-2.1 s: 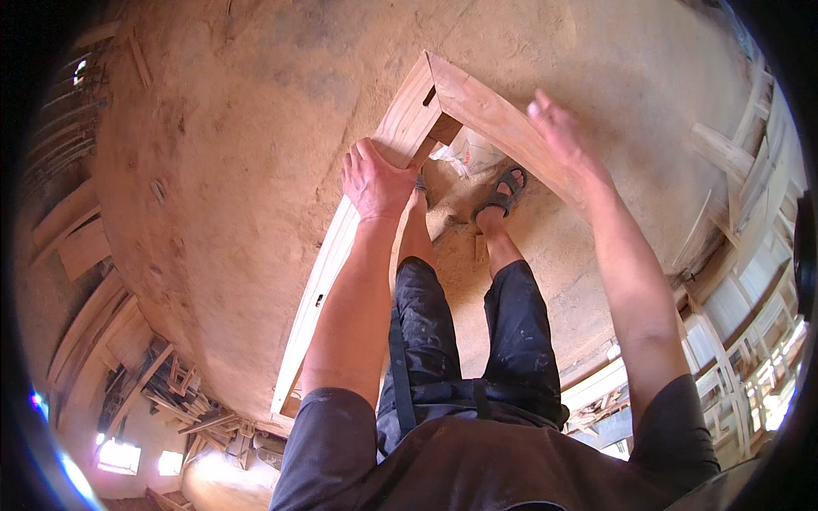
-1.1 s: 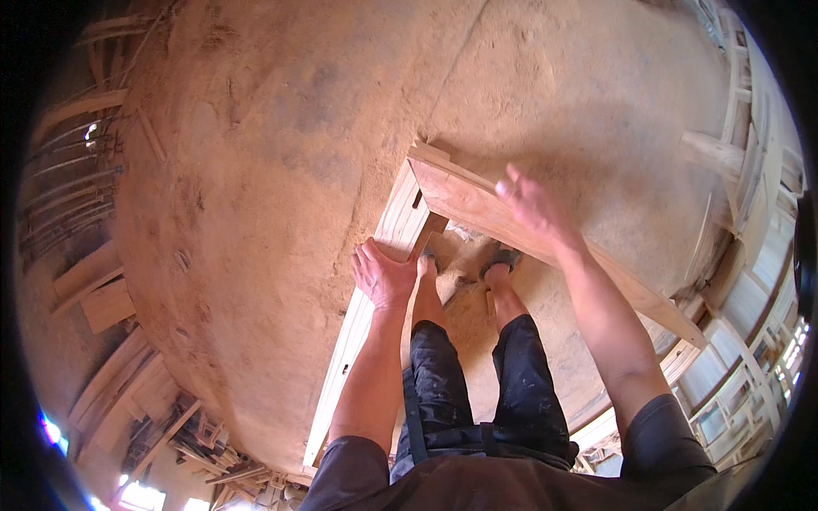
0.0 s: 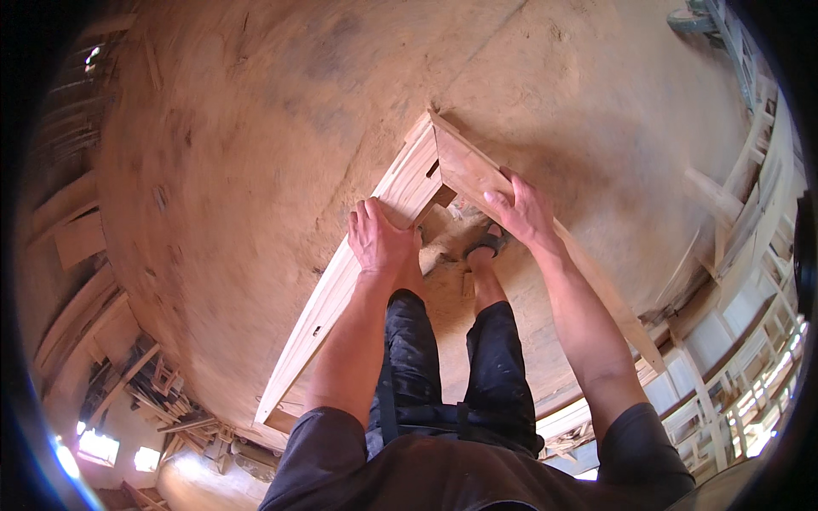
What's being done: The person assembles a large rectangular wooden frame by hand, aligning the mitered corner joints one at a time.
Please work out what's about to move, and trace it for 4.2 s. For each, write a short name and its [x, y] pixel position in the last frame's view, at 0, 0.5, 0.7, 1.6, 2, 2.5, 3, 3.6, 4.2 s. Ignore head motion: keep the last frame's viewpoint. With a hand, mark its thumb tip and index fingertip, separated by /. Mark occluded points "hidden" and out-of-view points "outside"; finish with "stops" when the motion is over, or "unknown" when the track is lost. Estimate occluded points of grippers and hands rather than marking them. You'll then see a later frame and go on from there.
short mitered wooden rail: [601, 284] [591, 279] [596, 283] [593, 275] [592, 277] [593, 278] [589, 275] stops
right hand: [487, 194]/[504, 171] [482, 212]/[500, 173] [483, 211]/[500, 174] [494, 215]/[508, 175] [497, 212]/[507, 177] stops

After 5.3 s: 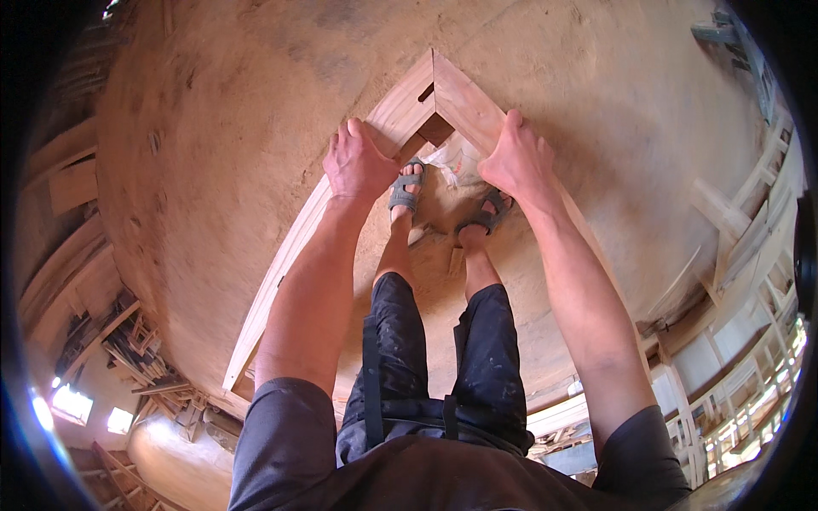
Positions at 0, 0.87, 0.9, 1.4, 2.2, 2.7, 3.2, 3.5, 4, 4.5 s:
short mitered wooden rail: [588, 236] [594, 234] [594, 234] [597, 251] [595, 267] [602, 291] [601, 292] [596, 290] [592, 258] [592, 258]
long mitered wooden rail: [259, 313] [257, 310] [257, 310] [249, 300] [228, 281] [231, 287] [233, 298] [302, 217] [337, 343] hidden
left hand: [386, 155]/[361, 132] [386, 151]/[363, 131] [387, 151]/[364, 131] [397, 158]/[367, 134] [390, 164]/[371, 142] [405, 159]/[370, 140] [396, 159]/[366, 139] [396, 168]/[357, 131] [353, 204]/[328, 157] [539, 323]/[556, 293]
right hand: [500, 152]/[513, 127] [500, 151]/[516, 124] [499, 152]/[516, 124] [490, 151]/[513, 128] [492, 158]/[514, 133] [492, 157]/[513, 133] [489, 156]/[511, 130] [485, 174]/[521, 131] [478, 334]/[490, 325] [508, 397]/[513, 390]

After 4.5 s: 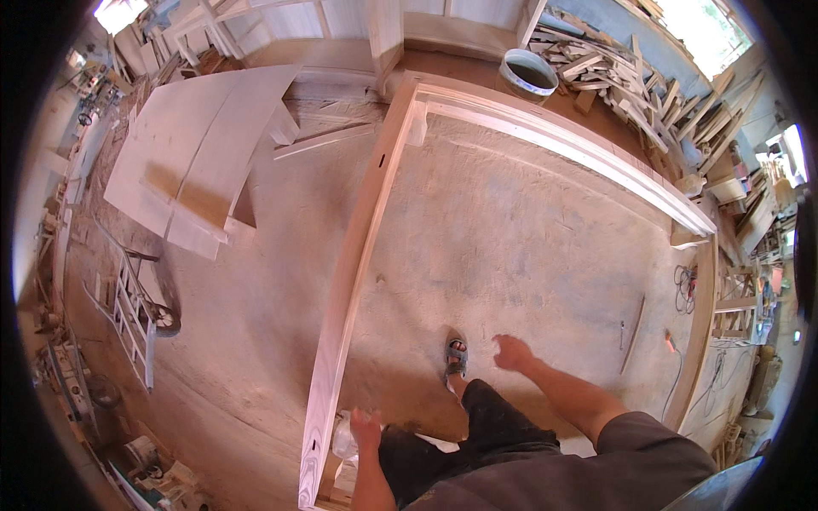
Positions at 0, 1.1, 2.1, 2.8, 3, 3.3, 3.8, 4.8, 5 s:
long mitered wooden rail: [582, 144] [566, 120] [509, 129] [502, 129] [504, 127] [502, 128] [504, 127] [544, 103] [546, 101]
left hand: [378, 415]/[356, 408] [401, 141]/[375, 135] [404, 136]/[386, 132] stops
right hand: [495, 356]/[492, 341] [454, 89]/[457, 90] [436, 88]/[441, 97] [432, 84]/[437, 94] [431, 88]/[436, 99] [427, 85]/[433, 94] [427, 89]/[432, 95] [437, 101]/[434, 87] [437, 103]/[434, 89]

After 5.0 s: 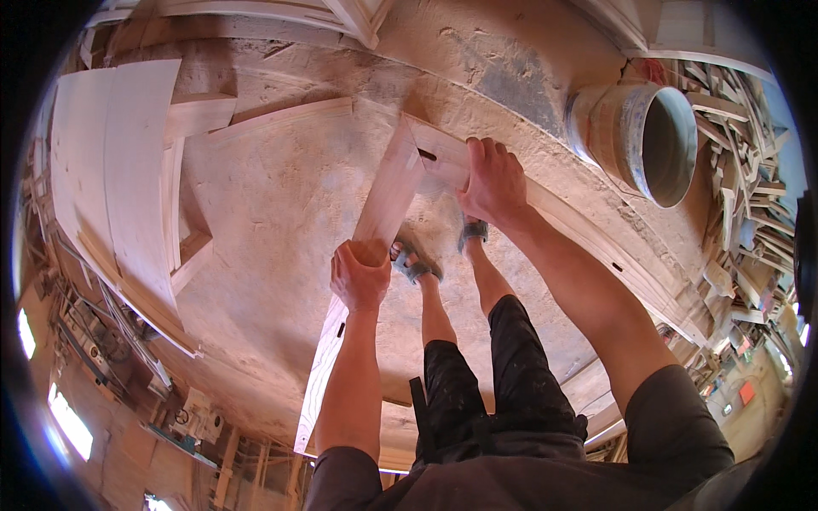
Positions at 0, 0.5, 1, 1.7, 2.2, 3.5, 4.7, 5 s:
long mitered wooden rail: [642, 284] [648, 279] [648, 278] [647, 281] [646, 282] [645, 285] [645, 285] [634, 251]
left hand: [384, 252]/[354, 244] [384, 255]/[350, 244] [396, 232]/[362, 221] [395, 229]/[363, 220] [395, 229]/[362, 218] [399, 227]/[362, 217] [399, 228]/[362, 216] [398, 226]/[360, 211]

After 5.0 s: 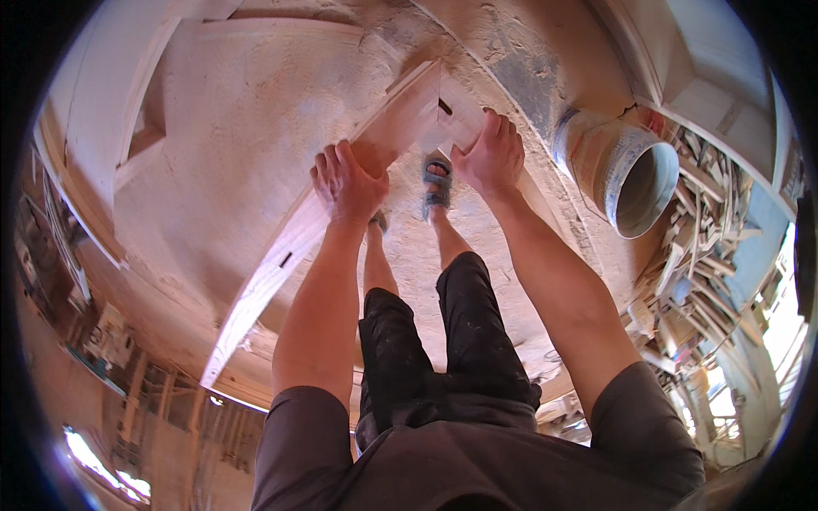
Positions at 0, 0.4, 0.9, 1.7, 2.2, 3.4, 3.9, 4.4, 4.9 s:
short mitered wooden rail: [256, 294] [247, 267] [247, 267] [247, 267] [235, 292] [229, 313] stops
long mitered wooden rail: [253, 395] [253, 395] [253, 395] [253, 395] [253, 395] [272, 425] stops
long mitered wooden rail: [591, 262] [573, 320] [576, 264] [576, 264] hidden hidden hidden hidden hidden
left hand: [377, 167]/[346, 140] [388, 268]/[351, 249] [434, 358]/[415, 349] [407, 404]/[398, 398] [292, 407]/[289, 405] [238, 381]/[233, 383] stops
right hand: [460, 145]/[486, 111] [470, 137]/[504, 99] [520, 190]/[534, 156] [381, 316]/[369, 301] [239, 361]/[227, 351] [223, 355]/[211, 352] stops

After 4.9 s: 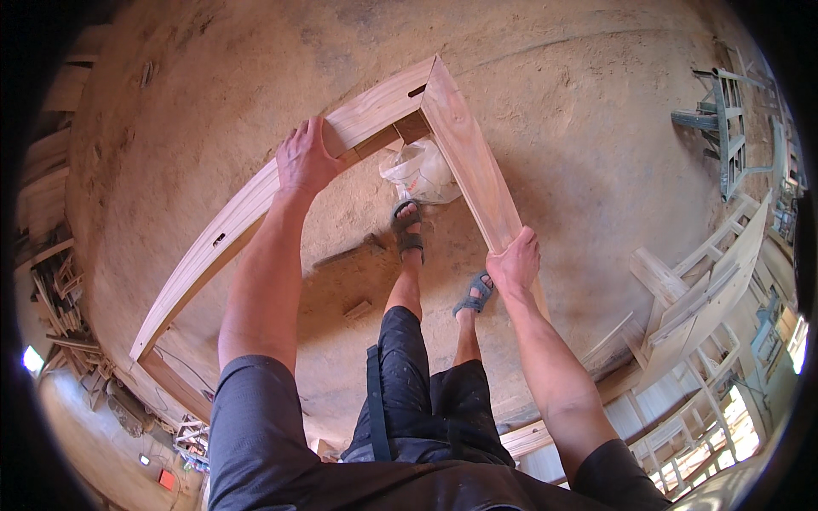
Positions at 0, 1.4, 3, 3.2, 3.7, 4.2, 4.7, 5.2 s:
right hand: [501, 251]/[519, 235] [502, 250]/[517, 236] [500, 248]/[529, 228] [502, 248]/[527, 228] [501, 247]/[527, 227] [500, 247]/[526, 228] [491, 253]/[519, 236] [508, 267]/[538, 234]

